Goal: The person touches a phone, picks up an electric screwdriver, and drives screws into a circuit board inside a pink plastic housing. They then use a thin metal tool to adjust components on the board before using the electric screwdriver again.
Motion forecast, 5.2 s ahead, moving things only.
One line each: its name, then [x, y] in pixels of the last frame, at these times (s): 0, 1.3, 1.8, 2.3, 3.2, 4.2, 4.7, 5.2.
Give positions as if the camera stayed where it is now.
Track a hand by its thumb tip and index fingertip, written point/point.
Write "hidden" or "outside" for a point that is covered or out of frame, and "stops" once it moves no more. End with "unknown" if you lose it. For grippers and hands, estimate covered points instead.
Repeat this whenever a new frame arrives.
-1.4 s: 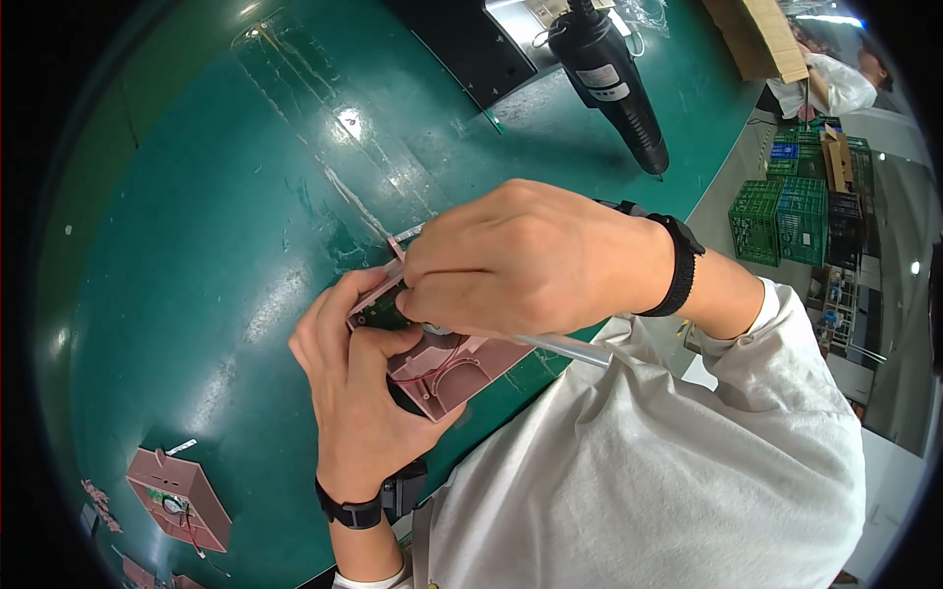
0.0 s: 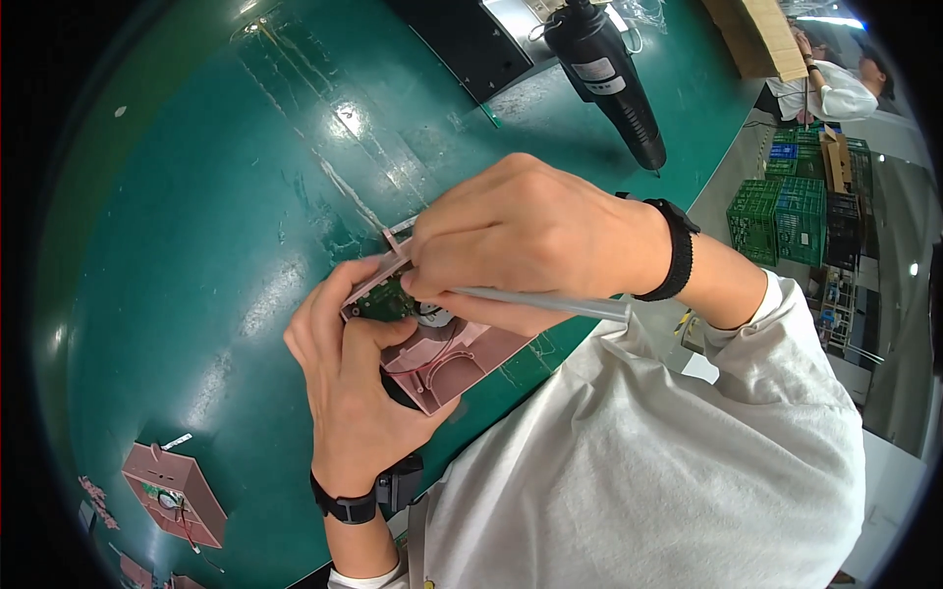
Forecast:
pink plastic housing with circuit board: [430, 339] hidden [429, 344] [422, 350] [429, 330] [427, 321] [405, 330] [406, 328]
thin metal tool: [516, 297] [530, 338] [540, 345] [523, 357] [534, 297] [514, 264] [519, 318] [486, 323]
right hand: [445, 291]/[431, 281] [445, 307]/[420, 287] [444, 309]/[440, 293] [438, 312]/[445, 293] [441, 292]/[433, 287] [409, 272]/[374, 229] [438, 313]/[425, 299] [436, 310]/[419, 297]

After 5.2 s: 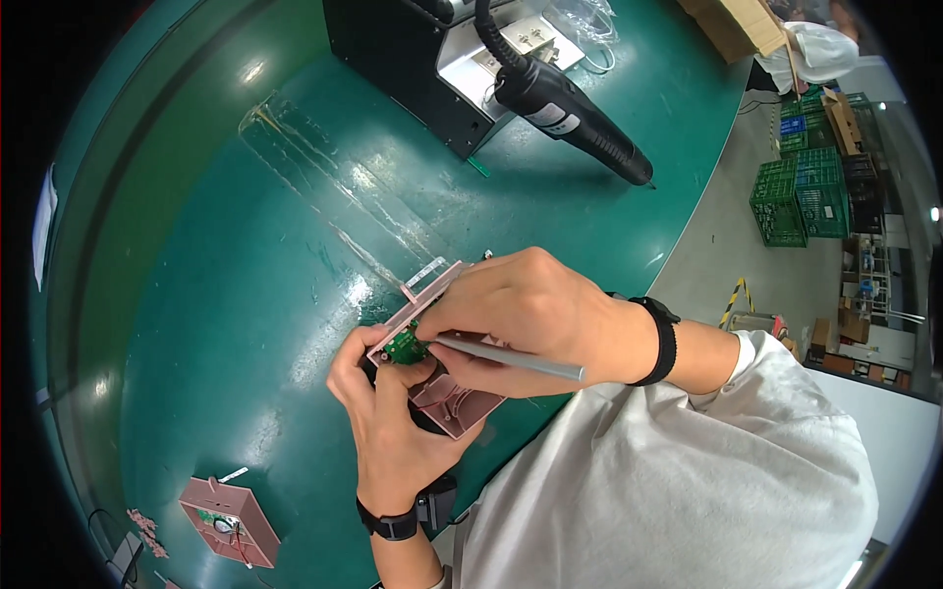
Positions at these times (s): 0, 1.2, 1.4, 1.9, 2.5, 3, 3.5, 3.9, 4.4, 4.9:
pink plastic housing with circuit board: [435, 364] [449, 371] [450, 369] stops
thin metal tool: [497, 353] [503, 342] [496, 340] [499, 341] [505, 356] [493, 361] [510, 382] [503, 369] [527, 341] [503, 337]
right hand: [453, 347]/[435, 337] [449, 346]/[429, 336] [441, 344]/[421, 335] [450, 345]/[425, 336] [459, 348]/[425, 339] [454, 357]/[420, 339] [458, 367]/[423, 341] [455, 358]/[432, 344] [451, 338]/[436, 339] [446, 339]/[431, 333]

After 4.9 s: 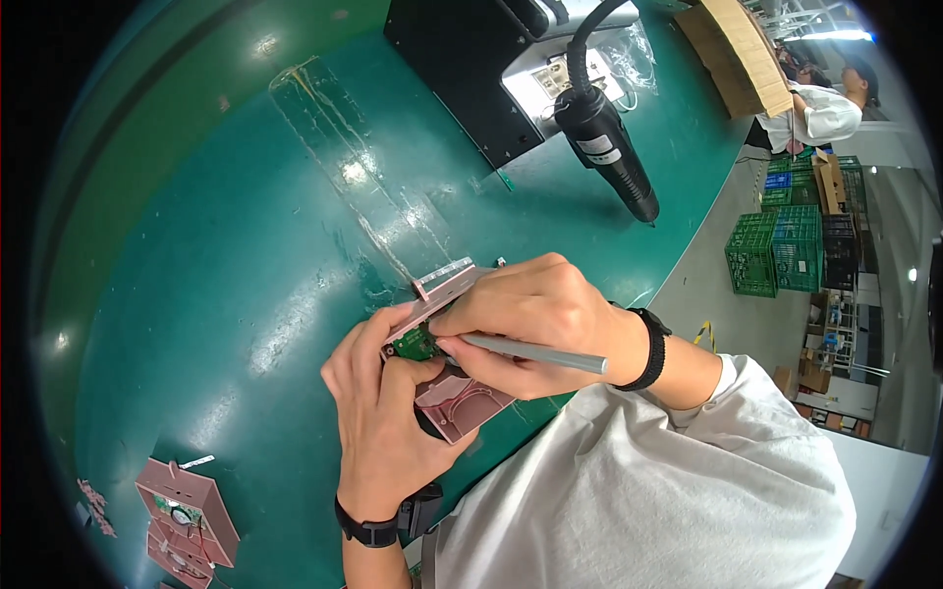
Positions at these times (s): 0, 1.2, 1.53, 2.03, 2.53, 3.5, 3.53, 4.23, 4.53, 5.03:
pink plastic housing with circuit board: [449, 368] [495, 385] [548, 389] [607, 386] [655, 378] [521, 237] [493, 179] outside stops
pink plastic housing with circuit board: [187, 509] [187, 509] [187, 509] [187, 509] [187, 509] [187, 509] [187, 509] [187, 509] [187, 509] [198, 490]
thin metal tool: [516, 348] [529, 307] [483, 321] [464, 309] [531, 259] [484, 138] stops
black electric screwdriver: [607, 153] [607, 153] [607, 153] [607, 153] [607, 153] [583, 166] [583, 164] [773, 69] [690, 12] [752, 50]
left hand: [468, 404]/[432, 368] [466, 406]/[428, 369] [461, 405]/[421, 365] [454, 402]/[410, 362] [450, 405]/[415, 366] [360, 321]/[310, 285] [358, 308]/[308, 276] [424, 162]/[403, 162] [269, 182]/[251, 148] [166, 486]/[155, 479]
right hand: [457, 343]/[446, 335] [454, 300]/[432, 280] [424, 311]/[392, 294] [416, 315]/[387, 294] [490, 250]/[464, 210] [585, 180]/[611, 136] [581, 183]/[608, 142] [744, 57]/[728, 39] [659, 25]/[652, 3] [724, 38]/[696, 36]

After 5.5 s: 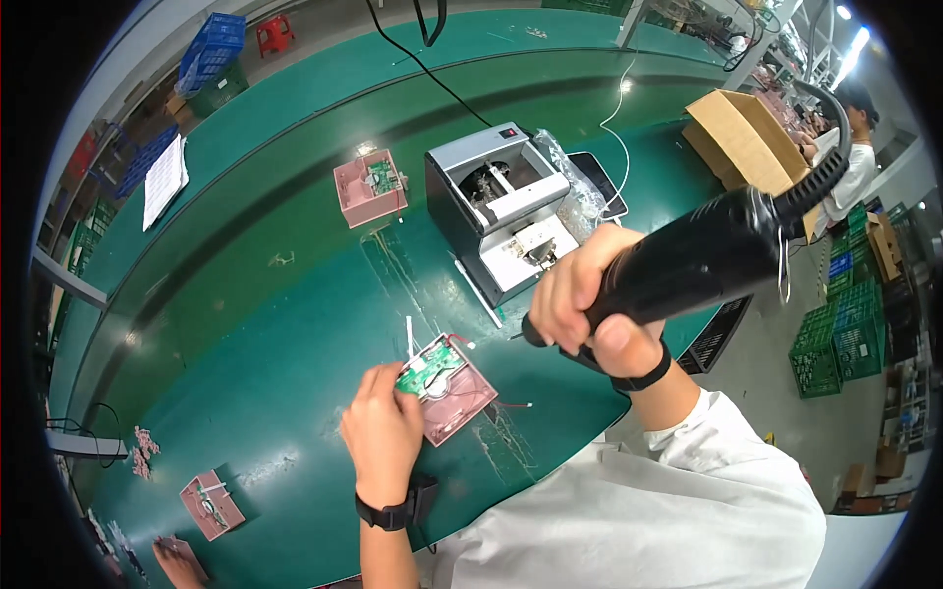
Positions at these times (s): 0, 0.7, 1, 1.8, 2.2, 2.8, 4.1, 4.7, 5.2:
pink plastic housing with circuit board: [445, 389] [446, 393] [444, 393] [453, 389] [466, 390] [442, 406] [465, 395] [448, 435] [457, 434]
black electric screwdriver: [670, 269] [486, 284] [475, 286] [632, 197] [622, 264] [492, 369] [605, 206] [456, 344] [446, 340]
left hand: [396, 398]/[395, 374] [426, 362]/[422, 354] [426, 362]/[423, 355] [468, 438]/[405, 361] [479, 434]/[429, 363] [482, 426]/[438, 360] [477, 435]/[432, 365] [483, 426]/[446, 377] [484, 431]/[447, 373]
right hand: [583, 331]/[579, 286] [416, 343]/[432, 312] [411, 343]/[424, 314] [565, 210]/[579, 206] [529, 312]/[538, 280] [422, 432]/[431, 400] [551, 212]/[563, 213] [387, 412]/[393, 388] [388, 403]/[390, 373]

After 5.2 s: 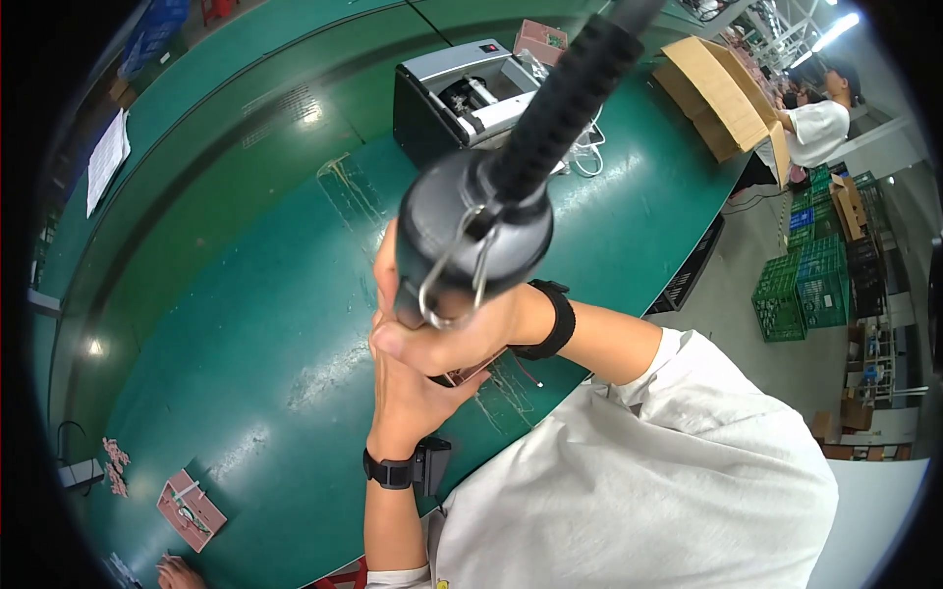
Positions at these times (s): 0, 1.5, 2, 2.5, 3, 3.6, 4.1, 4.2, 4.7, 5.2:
pink plastic housing with circuit board: [463, 371] [489, 35] stops
pink plastic housing with circuit board: [192, 511] [206, 511] [486, 315] [486, 315] [486, 316] [479, 320] [477, 325] [477, 326] [467, 319] [477, 316]
black electric screwdriver: [460, 243] [635, 90] [698, 127] [645, 179] [589, 171] [591, 169] [594, 174] [594, 171] [674, 145] [654, 84]
left hand: [478, 371]/[432, 308] [175, 502]/[166, 499] [389, 323]/[367, 329] [405, 263]/[402, 242] [462, 289]/[462, 277] [460, 288]/[464, 275] unknown
right hand: [385, 335]/[385, 294] [573, 94]/[581, 99] [627, 138]/[623, 141] [556, 227]/[566, 203] [502, 219]/[521, 198] [501, 222]/[519, 201] [504, 228]/[517, 207] [502, 225]/[515, 205] [578, 155]/[586, 151] [587, 90]/[593, 98]

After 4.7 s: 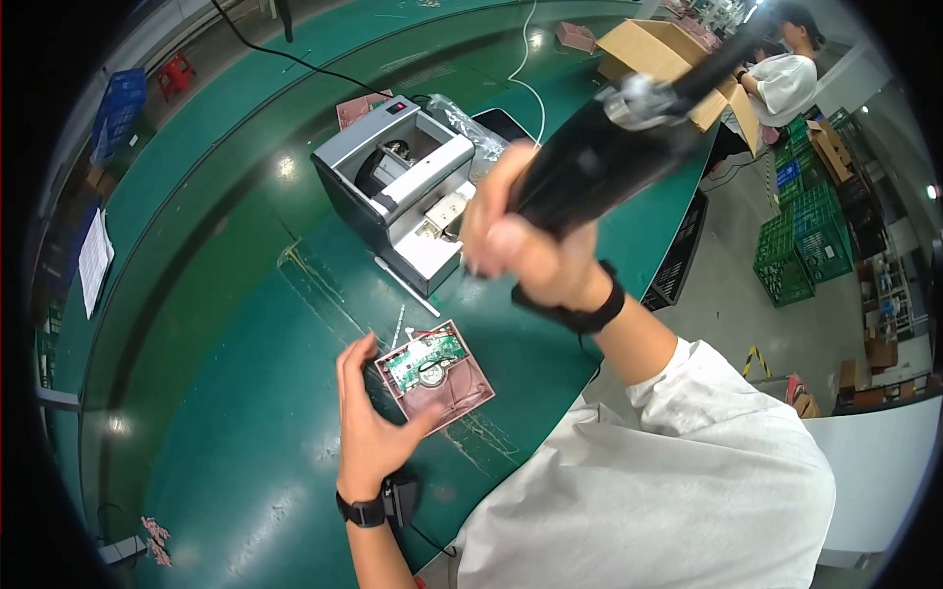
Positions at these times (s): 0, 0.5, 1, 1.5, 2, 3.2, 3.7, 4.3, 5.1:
pink plastic housing with circuit board: [435, 377] [444, 372] [446, 382] [434, 396] [439, 388] [454, 414] [456, 416] [450, 376] [202, 282]
black electric screwdriver: [582, 174] [550, 104] [540, 292] [464, 358] [491, 277] [417, 298] [398, 312] [510, 217] [557, 123]
left hand: [427, 400]/[378, 339] [458, 419]/[388, 351] [466, 415]/[406, 350] [467, 411]/[409, 350] [463, 422]/[409, 354] [461, 409]/[411, 360] [460, 415]/[417, 364] [461, 422]/[401, 355] [224, 466]/[193, 434]
right hand: [468, 223]/[487, 208] [471, 141]/[489, 141] [432, 403]/[439, 343] [391, 449]/[392, 414] [404, 342]/[422, 317] [354, 406]/[354, 373] [351, 408]/[350, 378] [469, 269]/[483, 244] [523, 132]/[517, 135]

